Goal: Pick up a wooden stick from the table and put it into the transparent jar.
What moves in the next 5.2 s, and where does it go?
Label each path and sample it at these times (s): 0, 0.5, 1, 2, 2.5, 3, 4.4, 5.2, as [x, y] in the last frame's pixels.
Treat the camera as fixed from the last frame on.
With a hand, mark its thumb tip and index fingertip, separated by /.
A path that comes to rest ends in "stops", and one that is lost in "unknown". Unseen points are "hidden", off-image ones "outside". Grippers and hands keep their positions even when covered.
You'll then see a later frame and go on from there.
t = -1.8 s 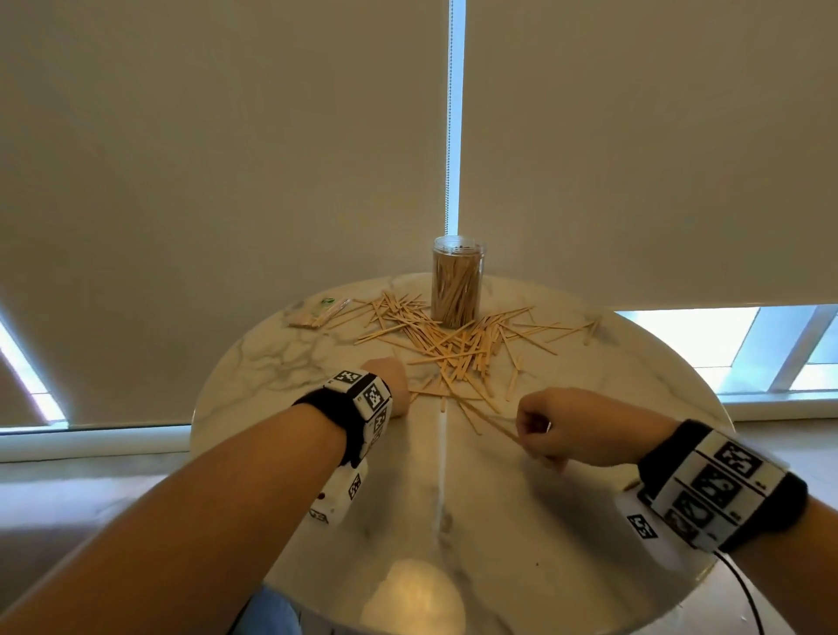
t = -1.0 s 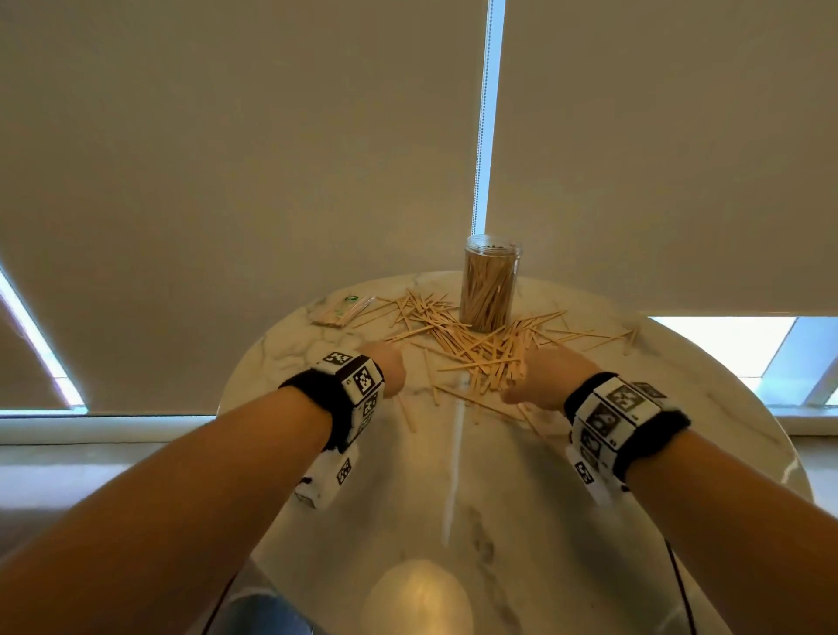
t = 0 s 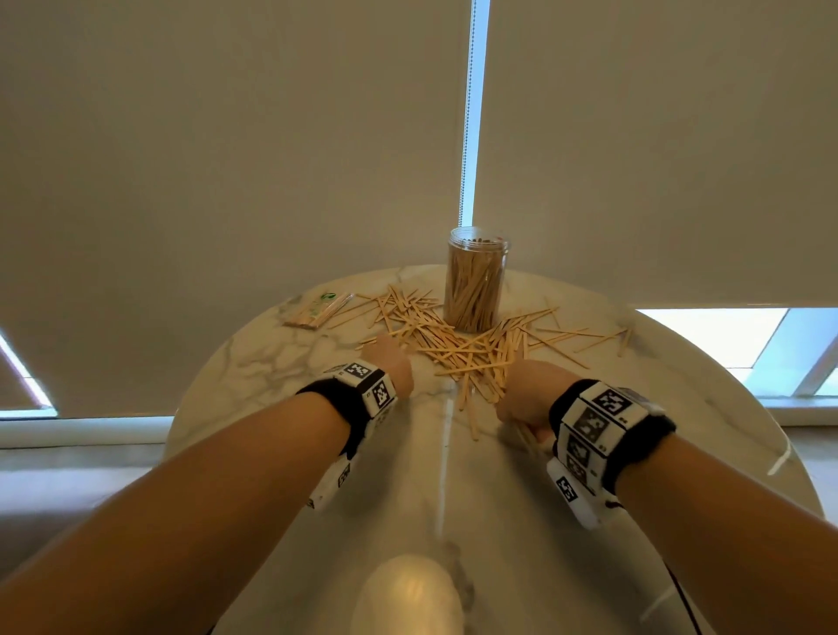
bundle of wooden sticks: [423, 377] [447, 355] [400, 312] [426, 380] [410, 349] [449, 316] [442, 270] [421, 261]
left hand: [400, 370]/[387, 344] [466, 324]/[456, 377] [406, 316]/[402, 335] [432, 355]/[417, 354] [416, 341]/[407, 359] [464, 307]/[453, 336] [460, 252]/[471, 266] [432, 245]/[443, 243]
right hand: [501, 406]/[511, 411] [457, 374]/[453, 383] [523, 334]/[522, 345] [496, 368]/[508, 367] [506, 380]/[511, 387] [447, 358]/[442, 361] [485, 276]/[475, 293] [437, 308]/[436, 316]

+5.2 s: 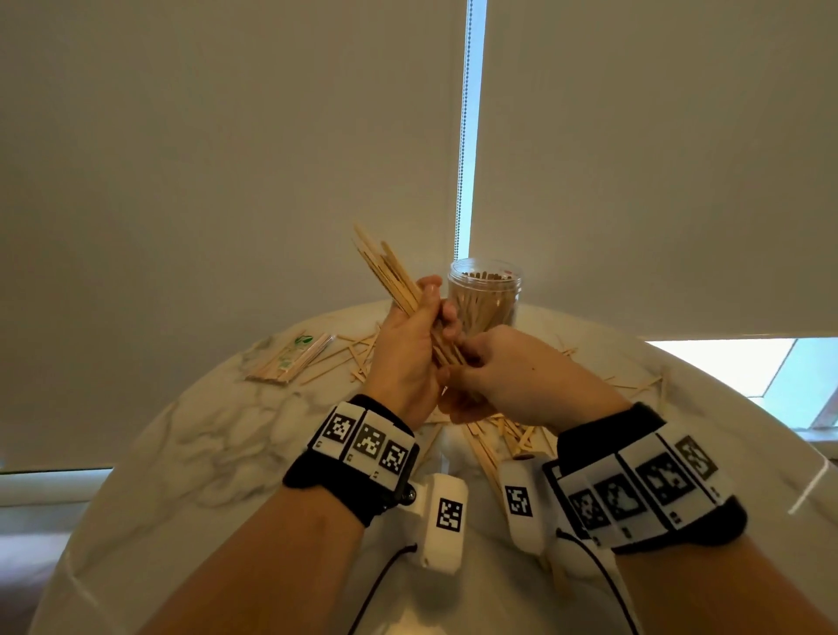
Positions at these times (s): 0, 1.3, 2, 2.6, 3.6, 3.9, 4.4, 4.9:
bundle of wooden sticks: [416, 308] [444, 275] [462, 280] [501, 329] [518, 324] [555, 246] [487, 292] hidden
left hand: [431, 287]/[444, 284] [467, 249]/[475, 280] [486, 252]/[495, 257] [462, 253]/[500, 268] [452, 273]/[462, 275] [518, 305]/[426, 248] [503, 315]/[454, 265] [517, 312]/[458, 261]
right hand: [440, 370]/[438, 380] [503, 259]/[498, 262] [468, 316]/[481, 345] [500, 360]/[510, 366] [541, 294]/[545, 331] [568, 226]/[562, 255] [473, 273]/[483, 267] [473, 270]/[476, 271]

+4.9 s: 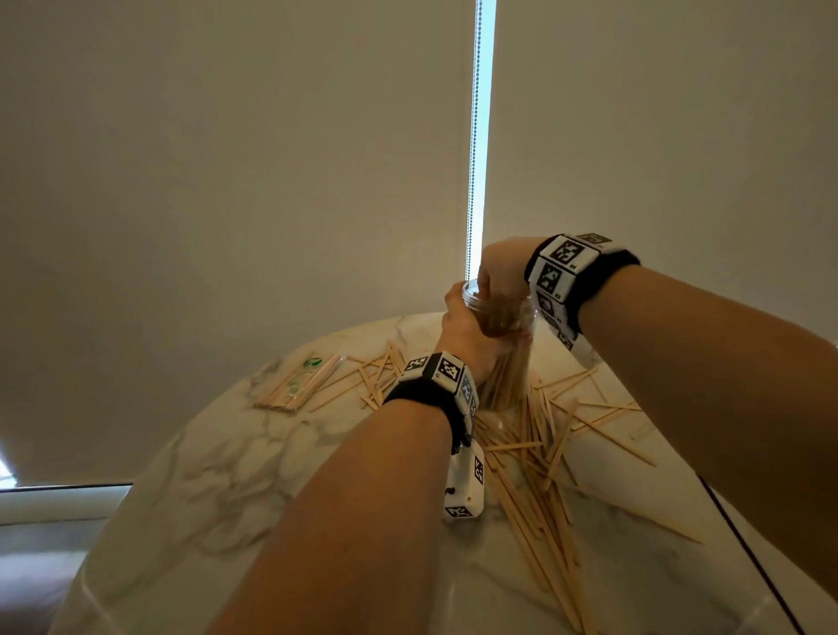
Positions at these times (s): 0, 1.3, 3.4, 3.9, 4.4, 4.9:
bundle of wooden sticks: hidden hidden hidden [506, 520] [525, 492] [424, 453]
left hand: [536, 336]/[471, 280] [474, 379]/[441, 375] [476, 531]/[475, 567] [505, 535]/[501, 575] [552, 454]/[529, 492] [444, 412]/[468, 464]
right hand: [487, 290]/[491, 291] [539, 325]/[554, 354] [590, 607]/[607, 601] [595, 602]/[605, 597] [535, 541]/[521, 533] [476, 514]/[483, 542]

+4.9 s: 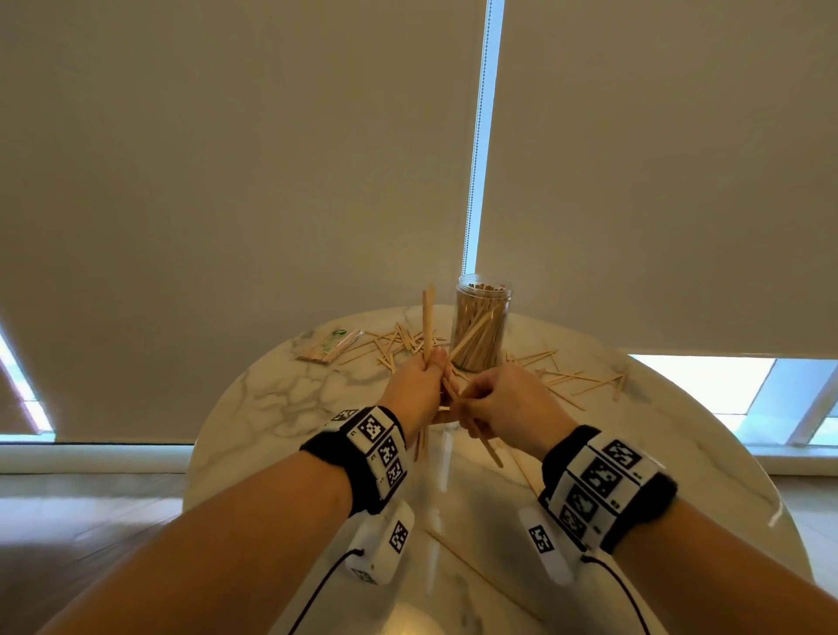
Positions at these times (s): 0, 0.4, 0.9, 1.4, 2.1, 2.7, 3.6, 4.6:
bundle of wooden sticks: [427, 367] [421, 372] [455, 380] [471, 399] [471, 478] hidden hidden [448, 374]
left hand: [440, 346]/[453, 376] [432, 344]/[442, 373] [470, 363]/[467, 399] [498, 422]/[475, 437] [457, 490]/[449, 485] [420, 352]/[396, 358] [400, 381]/[394, 371] [482, 364]/[476, 390]
right hand: [456, 400]/[458, 415] [470, 363]/[478, 370] [481, 339]/[466, 343] [507, 338]/[487, 364] [512, 446]/[533, 461] [532, 411]/[546, 425] [505, 400]/[514, 401] [462, 408]/[443, 413]

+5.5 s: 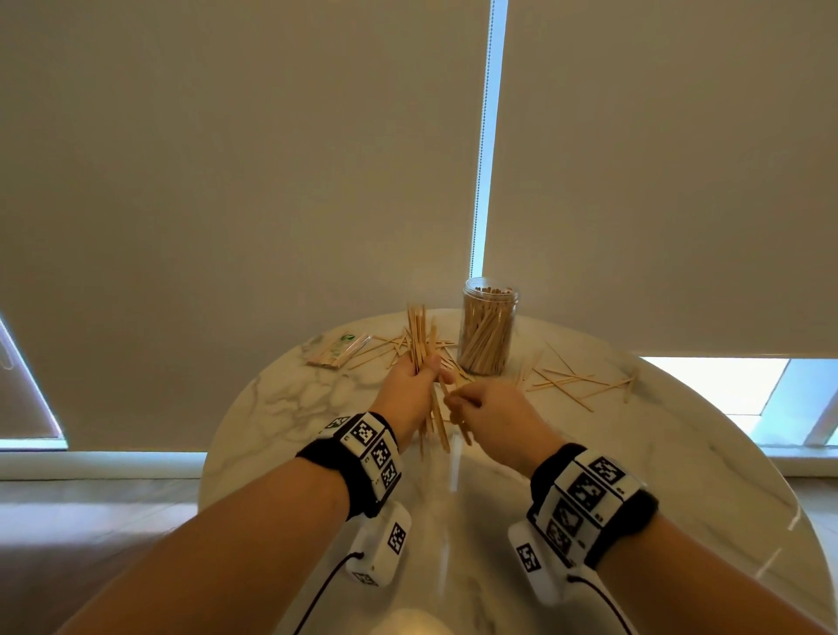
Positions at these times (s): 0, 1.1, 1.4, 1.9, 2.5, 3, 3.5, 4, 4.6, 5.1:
bundle of wooden sticks: [423, 364] [463, 364] [469, 392] [413, 370] [423, 361] [445, 390] [462, 396] [471, 354] [489, 283] [487, 306]
left hand: [433, 348]/[445, 366] [480, 386]/[452, 403] [492, 410]/[480, 421] [407, 310]/[410, 326] [445, 340]/[461, 361] [426, 334]/[458, 357] [468, 362]/[461, 384] [442, 323]/[463, 351] [521, 304]/[455, 268] [509, 318]/[470, 277]
right hand: [451, 392]/[446, 418] [501, 297]/[487, 309] [465, 346]/[463, 381] [420, 437]/[442, 408] [427, 396]/[416, 395] [452, 414]/[463, 430] [457, 409]/[476, 420] [489, 322]/[509, 363] [488, 258]/[514, 261] [486, 292]/[480, 297]

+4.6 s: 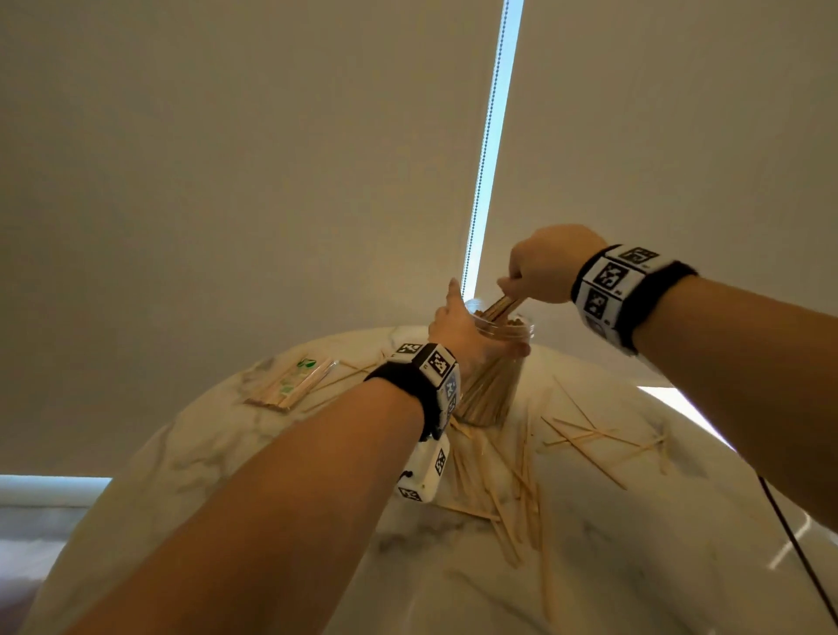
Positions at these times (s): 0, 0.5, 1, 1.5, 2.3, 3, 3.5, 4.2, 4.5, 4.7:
bundle of wooden sticks: [499, 310] [491, 337] hidden hidden hidden hidden hidden hidden hidden hidden
bundle of wooden sticks: hidden hidden hidden hidden hidden [538, 526] [565, 571] [549, 509] [495, 457] [486, 450]
left hand: [544, 346]/[451, 284] [522, 359]/[469, 297] [522, 358]/[468, 300] [522, 360]/[463, 301] [434, 395]/[379, 390] [394, 448]/[388, 421] [362, 485]/[355, 478] [490, 464]/[457, 509] [507, 421]/[541, 471] [497, 425]/[524, 502]
right hand: [500, 276]/[535, 283] [491, 319]/[482, 325] [488, 316]/[484, 321] [532, 279]/[529, 293] [526, 402]/[567, 432] [523, 476]/[535, 472] [543, 530]/[560, 544] [537, 532]/[545, 535] [502, 466]/[492, 462] [491, 459]/[488, 467]

